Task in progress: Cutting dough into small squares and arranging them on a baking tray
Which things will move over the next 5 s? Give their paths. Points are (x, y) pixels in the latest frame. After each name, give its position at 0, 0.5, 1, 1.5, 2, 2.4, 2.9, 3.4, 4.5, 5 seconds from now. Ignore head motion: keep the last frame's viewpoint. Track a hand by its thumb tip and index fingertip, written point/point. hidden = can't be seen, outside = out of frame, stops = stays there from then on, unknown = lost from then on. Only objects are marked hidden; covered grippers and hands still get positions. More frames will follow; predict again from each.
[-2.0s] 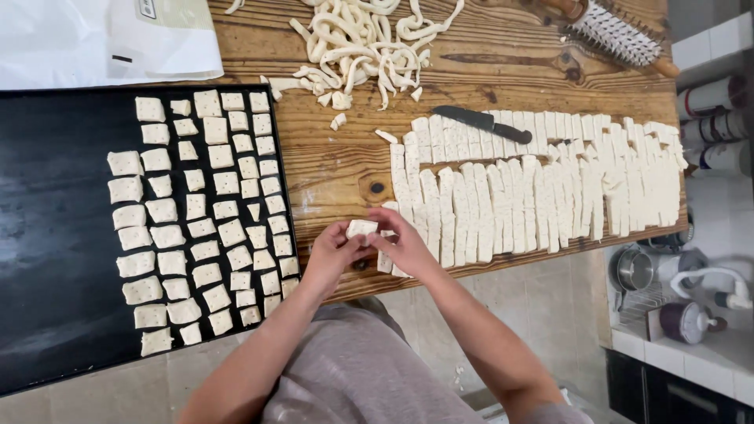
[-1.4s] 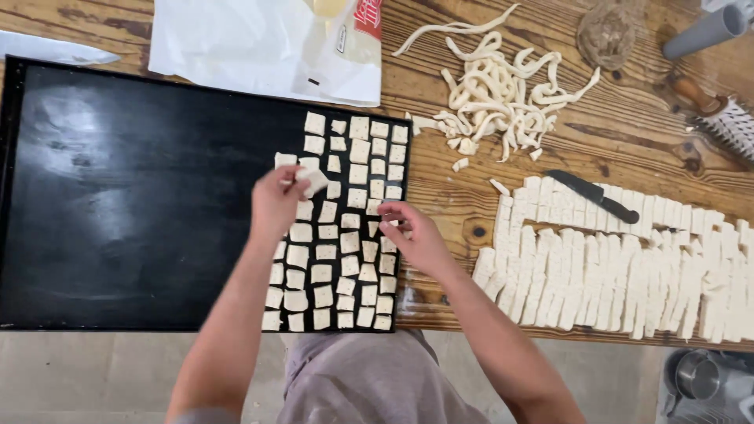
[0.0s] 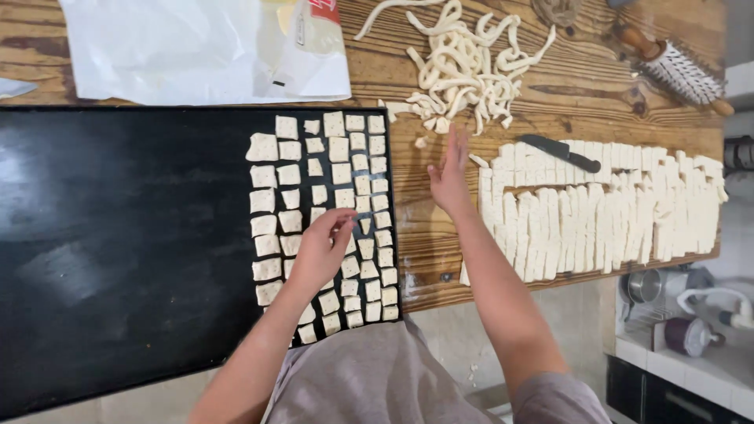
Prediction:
dough strip: (467, 271) (480, 255) (493, 254) (325, 297) (176, 363) (197, 381) (212, 383) (196, 369) hidden hidden
dough square: hidden hidden hidden (330, 150) (267, 116) stops
left hand: (352, 226)/(358, 213) (456, 278)/(451, 256) (472, 271)/(459, 240) (320, 288)/(318, 271) (200, 348)/(205, 320) (225, 359)/(228, 334) (239, 365)/(239, 342) (217, 357)/(215, 330) (231, 316)/(227, 301) (308, 290)/(316, 285)
right hand: (430, 169)/(447, 129) (470, 249)/(475, 229) (478, 246)/(477, 227) (326, 157)/(324, 144) (231, 169)/(235, 170) (243, 318)/(247, 303) (238, 335)/(238, 326) (237, 325)/(242, 312) (225, 273)/(233, 258) (480, 179)/(484, 168)

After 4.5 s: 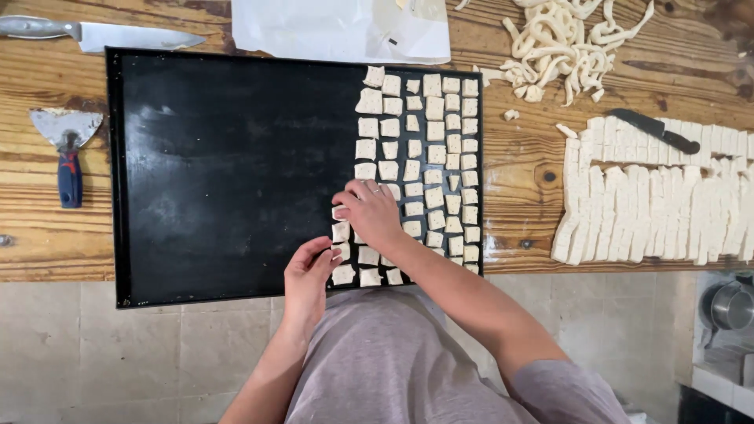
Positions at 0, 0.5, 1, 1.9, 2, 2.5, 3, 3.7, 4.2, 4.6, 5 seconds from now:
long dough strip: (570, 194) (570, 194) (569, 193) (602, 161) (589, 157) (379, 240) (343, 229) (338, 207) (342, 194) hidden hidden
left hand: (330, 252)/(327, 239) (400, 235)/(406, 233) (583, 203)/(561, 175) (600, 170)/(597, 154) (585, 174)/(583, 159) (385, 245)/(384, 226) (347, 228)/(351, 217) (339, 212)/(337, 191) (343, 194)/(332, 187) (341, 172)/(331, 153) (354, 221)/(353, 208)
right hand: (332, 210)/(339, 198) (569, 147)/(573, 137) (561, 171)/(571, 153) (619, 145)/(610, 133) (605, 137)/(594, 129) (375, 185)/(375, 174) (346, 182)/(346, 176) (342, 146)/(344, 137) (339, 131)/(340, 122) (342, 108)/(341, 98) (386, 148)/(383, 128)

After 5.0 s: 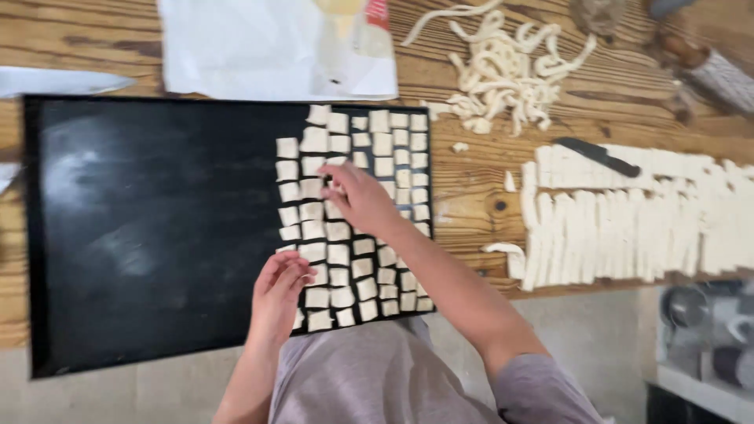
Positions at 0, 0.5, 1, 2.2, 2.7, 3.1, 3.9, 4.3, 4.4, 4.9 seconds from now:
short curved dough strip: (512, 256) (512, 245) (487, 236) (268, 330) (257, 349) (258, 334) (262, 325) hidden hidden hidden
dough square: hidden hidden (512, 233) (286, 125) stops
left hand: (299, 265)/(299, 252) (497, 265)/(499, 237) (499, 229)/(499, 217) (270, 323)/(263, 302) (262, 355)/(256, 334) (266, 341)/(260, 323) (267, 327)/(258, 313) (265, 310)/(247, 288) (262, 311)/(248, 292) (254, 313)/(251, 298)
right hand: (327, 192)/(322, 172) (509, 267)/(519, 239) (512, 230)/(513, 216) (272, 292)/(270, 278) (259, 319)/(255, 305) (252, 325)/(251, 311) (263, 281)/(267, 272) (260, 260)/(262, 257) (261, 249)/(260, 240) (254, 259)/(254, 251)

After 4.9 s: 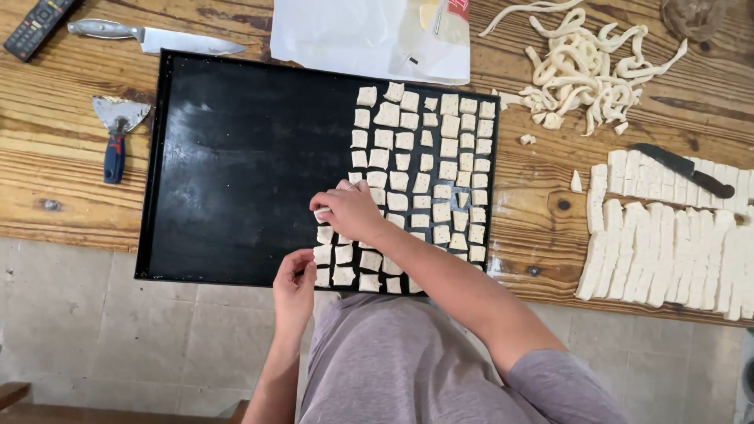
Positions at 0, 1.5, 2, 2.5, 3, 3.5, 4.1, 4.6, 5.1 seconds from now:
long dough strip: (595, 224) (613, 196) (581, 204) (414, 223) (305, 245) (318, 233) (330, 228) (335, 215) (336, 188)
left hand: (311, 263)/(310, 250) (595, 230)/(583, 208) (551, 215)/(558, 191) (426, 233)/(417, 212) (310, 241)/(304, 231) (318, 228)/(318, 214) (335, 218)/(335, 209) (333, 213)/(329, 199) (332, 187)/(327, 179)
right hand: (318, 216)/(320, 209) (605, 205)/(619, 185) (647, 207)/(628, 194) (432, 215)/(425, 208) (338, 196)/(338, 179) (333, 201)/(332, 191) (341, 171)/(341, 165) (335, 174)/(334, 172) (341, 136)/(346, 132)

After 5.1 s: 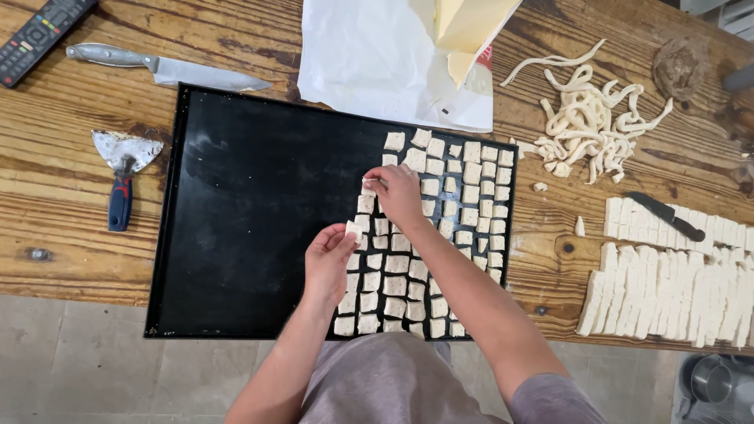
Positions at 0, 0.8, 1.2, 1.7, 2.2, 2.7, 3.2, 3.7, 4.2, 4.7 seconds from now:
dough strip: (591, 303) (591, 303) (595, 305) (600, 308) (602, 307) (441, 287) (337, 286) (312, 323) (310, 346) (306, 347)
dough square: hidden hidden hidden hidden hidden (447, 184) (374, 138) stops
left hand: (352, 235)/(345, 225) (295, 259)/(303, 249) (372, 285)/(385, 282) (600, 324)/(581, 289) (598, 307)/(595, 290) (440, 282)/(443, 258) (339, 281)/(344, 260) (316, 323)/(320, 300) (322, 348)/(321, 329) (315, 348)/(316, 324)
right hand: (361, 182)/(366, 177) (401, 167)/(407, 165) (589, 269)/(597, 258) (585, 297)/(601, 285) (608, 286)/(604, 278) (447, 182)/(450, 176) (354, 190)/(357, 175) (340, 286)/(336, 274) (313, 327)/(313, 317) (320, 303)/(324, 292)

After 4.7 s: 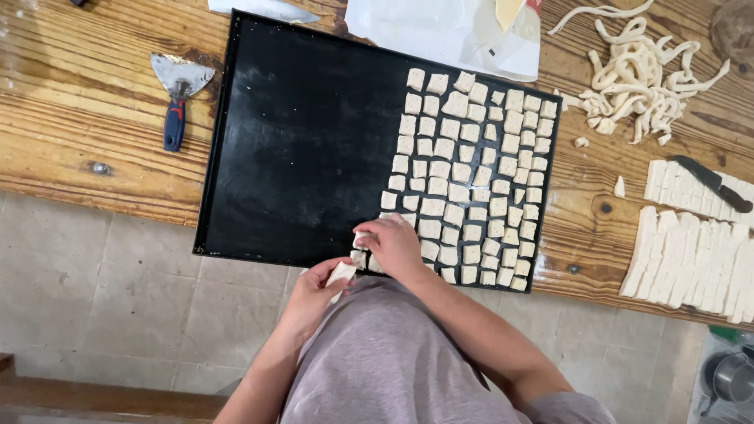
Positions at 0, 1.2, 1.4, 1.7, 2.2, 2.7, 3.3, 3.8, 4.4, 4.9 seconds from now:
long dough strip: (639, 251) (639, 251) (639, 251) (639, 251) (646, 253) (672, 251) (668, 226) (438, 194) (333, 177) (341, 168)
dough square: hidden hidden hidden hidden hidden hidden hidden (498, 172) (382, 153) (373, 163)
left hand: (348, 281)/(349, 259) (338, 242)/(342, 232) (333, 241)/(339, 238) (383, 233)/(389, 234) (627, 261)/(618, 247) (629, 283)/(637, 259) (646, 233)/(651, 225) (436, 185)/(441, 170) (353, 184)/(336, 163) (356, 170)/(349, 152)
right hand: (355, 238)/(358, 230) (376, 182)/(382, 161) (467, 195)/(469, 175) (615, 224)/(627, 209) (634, 231)/(644, 214) (686, 255)/(684, 246) (670, 205)/(665, 190) (507, 165)/(493, 160) (384, 149)/(377, 140) (371, 157)/(374, 152)

